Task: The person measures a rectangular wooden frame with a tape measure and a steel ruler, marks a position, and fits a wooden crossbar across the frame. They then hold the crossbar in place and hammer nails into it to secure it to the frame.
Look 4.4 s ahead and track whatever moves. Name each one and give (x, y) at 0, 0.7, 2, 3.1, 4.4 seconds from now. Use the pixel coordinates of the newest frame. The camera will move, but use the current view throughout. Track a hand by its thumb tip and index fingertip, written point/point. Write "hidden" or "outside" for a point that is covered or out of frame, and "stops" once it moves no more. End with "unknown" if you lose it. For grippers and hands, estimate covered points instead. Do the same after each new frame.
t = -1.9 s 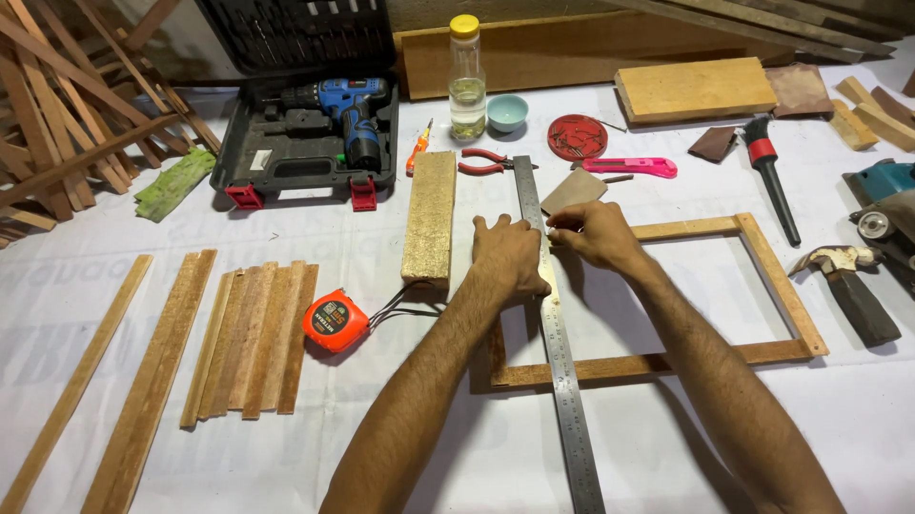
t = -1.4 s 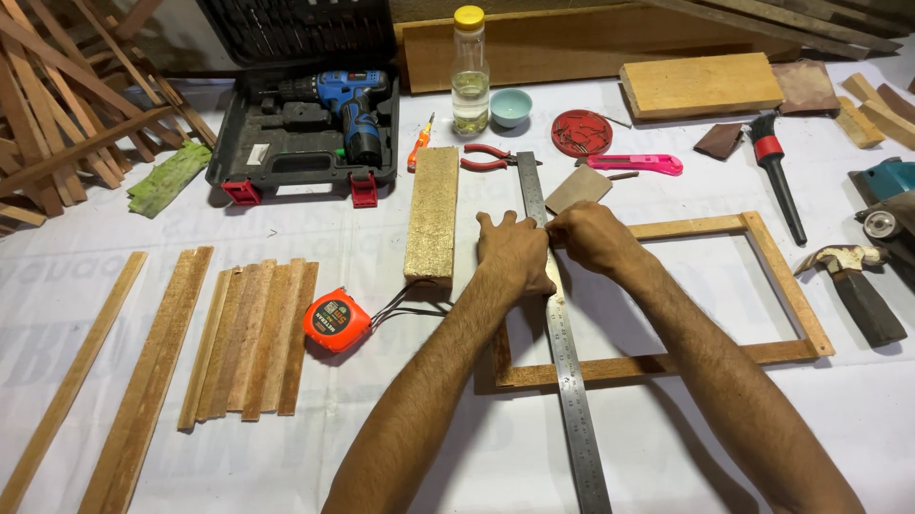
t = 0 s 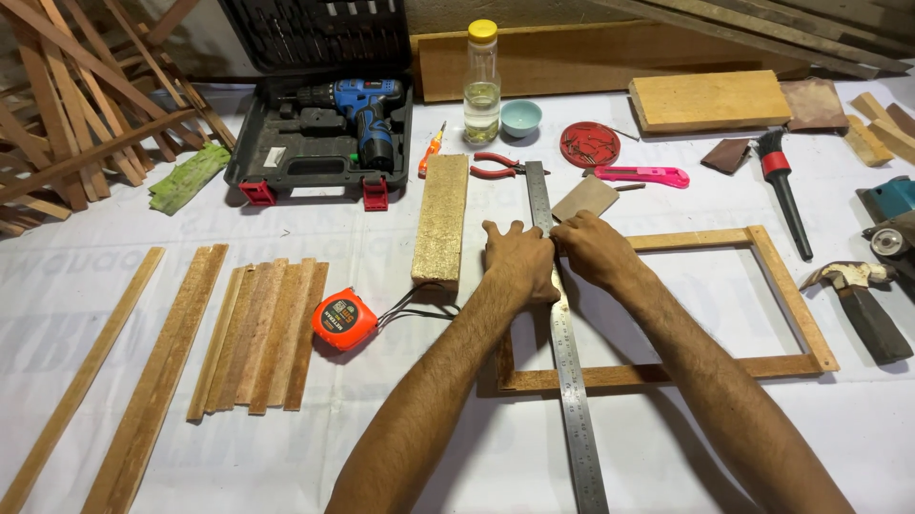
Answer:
long steel ruler: (565, 340) (572, 366) (590, 452) (585, 451) (521, 389)
left hand: (552, 302)/(535, 264) (553, 290)/(553, 278) (559, 368)/(546, 361) (558, 359)/(548, 354) (563, 312)/(510, 274)
right hand: (562, 245)/(558, 243) (586, 275)/(575, 263) (582, 367)/(587, 363) (582, 366)/(585, 369) (545, 277)/(537, 273)

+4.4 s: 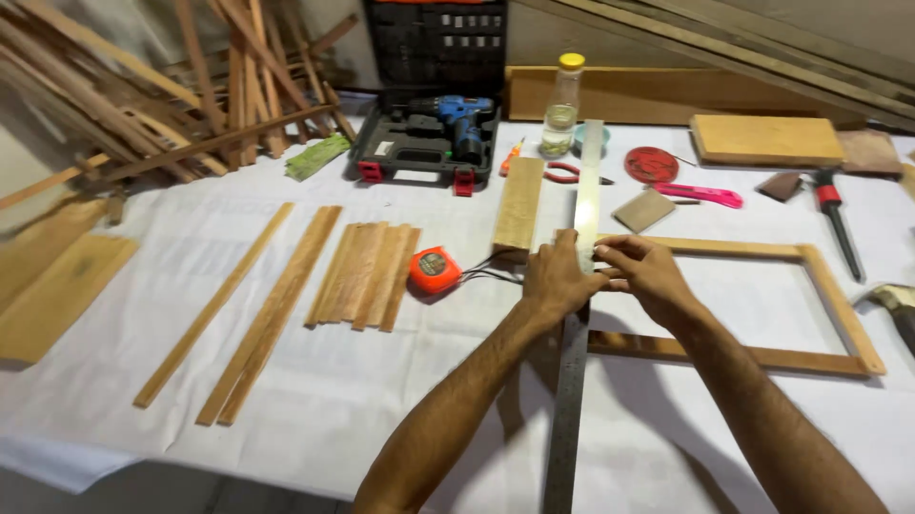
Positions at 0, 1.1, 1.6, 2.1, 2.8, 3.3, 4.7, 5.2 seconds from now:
long steel ruler: (578, 311) (171, 305) (167, 308) (171, 305) (186, 281) stops
rectangular wooden frame: (701, 300) (701, 300) (701, 300) (701, 300) (701, 300) (701, 300) (736, 286) (638, 229)
small white chalk piece: (596, 254) hidden (222, 220) (238, 225) (399, 185) (632, 192) (677, 164) (677, 164)
left hand: (617, 273)/(574, 242) (196, 259)/(189, 226) (195, 261)/(193, 232) (202, 261)/(193, 238) (387, 196)/(388, 178) (618, 187)/(618, 182) (590, 254)/(565, 255) (516, 183)/(498, 184)
right hand: (604, 249)/(597, 249) (209, 230)/(209, 236) (210, 227)/(219, 228) (219, 228)/(227, 227) (396, 184)/(401, 177) (631, 193)/(635, 189) (697, 238)/(690, 226) (631, 185)/(621, 180)

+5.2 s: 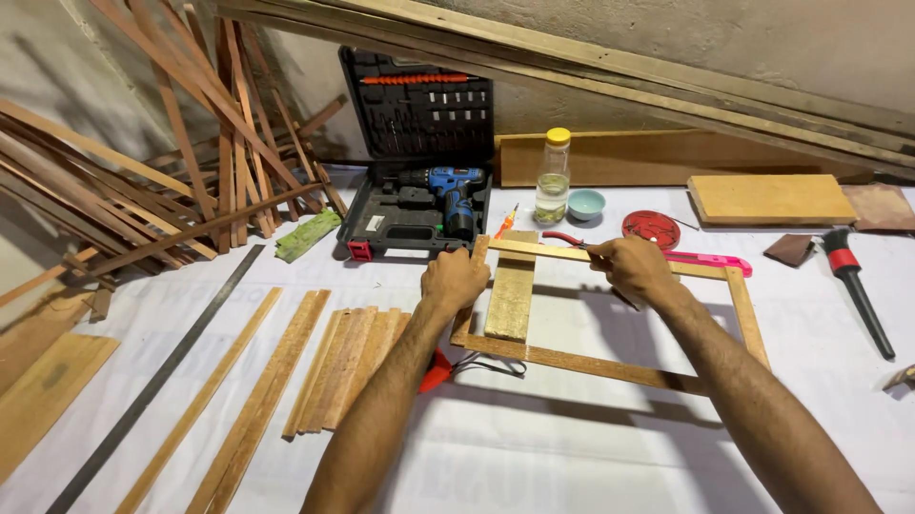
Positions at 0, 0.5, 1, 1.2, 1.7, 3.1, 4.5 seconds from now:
rectangular wooden frame: (608, 317) (596, 308) (603, 309) (607, 319) (636, 349) (641, 326) (641, 326)
thick pale wooden block: (512, 290) (512, 290) (517, 290) (534, 314) (559, 337) stops
short wooden crossbar strip: (326, 371) (326, 371) (326, 371) (326, 371) (326, 371) (326, 371) (309, 338)
left hand: (483, 268)/(466, 267) (490, 261)/(476, 237) (545, 283)/(506, 247) (554, 299)/(520, 257) (588, 328)/(547, 294) (470, 312)/(461, 300) (298, 318)/(304, 315)
right hand: (601, 264)/(591, 258) (579, 255)/(568, 247) (581, 261)/(571, 253) (594, 264)/(577, 254) (617, 292)/(609, 281) (521, 309)/(512, 287) (310, 312)/(320, 299)

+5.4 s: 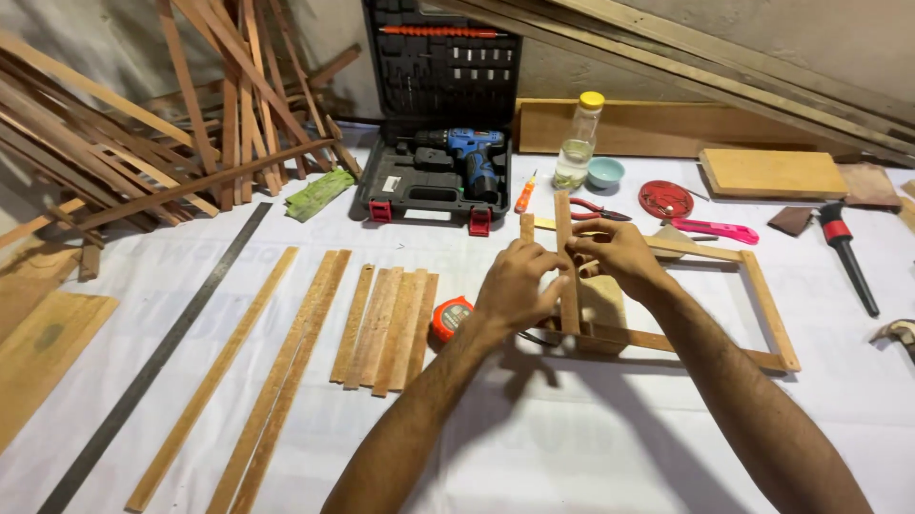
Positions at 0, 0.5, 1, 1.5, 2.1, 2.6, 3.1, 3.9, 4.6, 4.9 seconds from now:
short wooden crossbar strip: (566, 266) (608, 282) (619, 279) (616, 281) stops
left hand: (563, 275)/(563, 265) (595, 348)/(588, 319) (607, 340)/(597, 322) (595, 349)/(605, 315) (616, 344)/(612, 321) (618, 341)/(613, 331) (619, 340)/(614, 330) (602, 253)/(605, 247) (592, 229)/(591, 228) (598, 256)/(596, 254)
right hand: (572, 240)/(568, 236) (610, 262)/(609, 264) (613, 262)/(609, 263) (612, 263)/(608, 265) (607, 264)/(607, 266) (606, 265)/(608, 267) (607, 266)/(609, 269) (607, 266)/(609, 271) (606, 264)/(609, 272) (602, 266)/(604, 259)

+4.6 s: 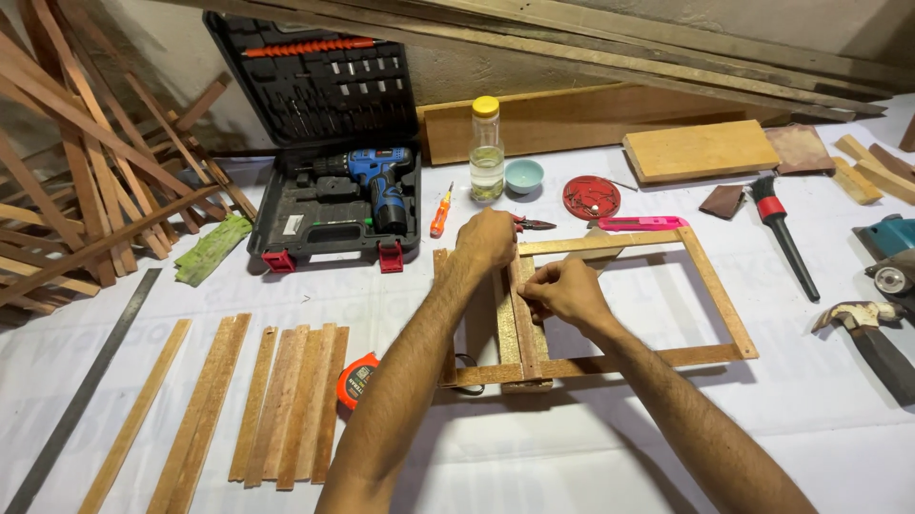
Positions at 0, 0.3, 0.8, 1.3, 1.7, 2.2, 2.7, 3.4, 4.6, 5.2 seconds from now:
short wooden crossbar strip: (522, 313) (521, 313) (526, 305) (527, 302) (514, 333) stops
left hand: (508, 243)/(507, 242) (511, 279)/(510, 275) (519, 306)/(513, 289) (509, 284)/(513, 269) (535, 241)/(531, 234) (563, 202)/(560, 198) (562, 207)/(562, 200) (577, 202)/(573, 190) (430, 260)/(424, 255) (616, 343)/(609, 333)
right hand: (522, 285)/(527, 293) (518, 288)/(520, 279) (527, 292)/(526, 283) (539, 283)/(537, 271) (577, 237)/(574, 230) (582, 197)/(576, 193) (578, 203)/(573, 199) (590, 200)/(591, 191) (493, 287)/(483, 277) (635, 346)/(634, 324)

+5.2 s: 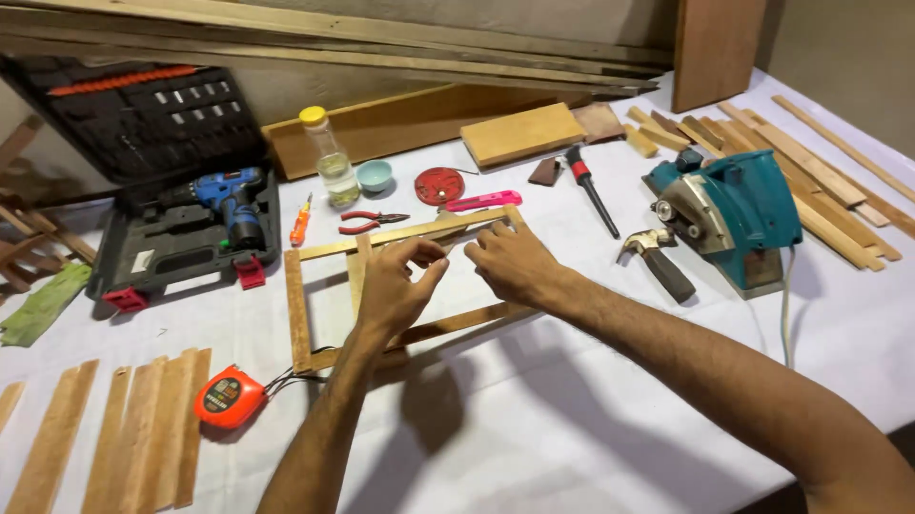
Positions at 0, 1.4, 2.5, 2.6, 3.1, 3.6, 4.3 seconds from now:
claw hammer with black handle: (659, 264) (670, 237) (405, 213) stops
left hand: (444, 256)/(439, 250) (628, 237)/(628, 233) (356, 227)/(357, 220) (356, 229)/(358, 223) (359, 233)/(362, 228) (360, 234)/(362, 228) (365, 219)/(364, 214)
right hand: (478, 264)/(474, 246) (664, 227)/(685, 240) (379, 229)/(385, 208) (379, 229)/(386, 210) (376, 231)/(382, 214) stops

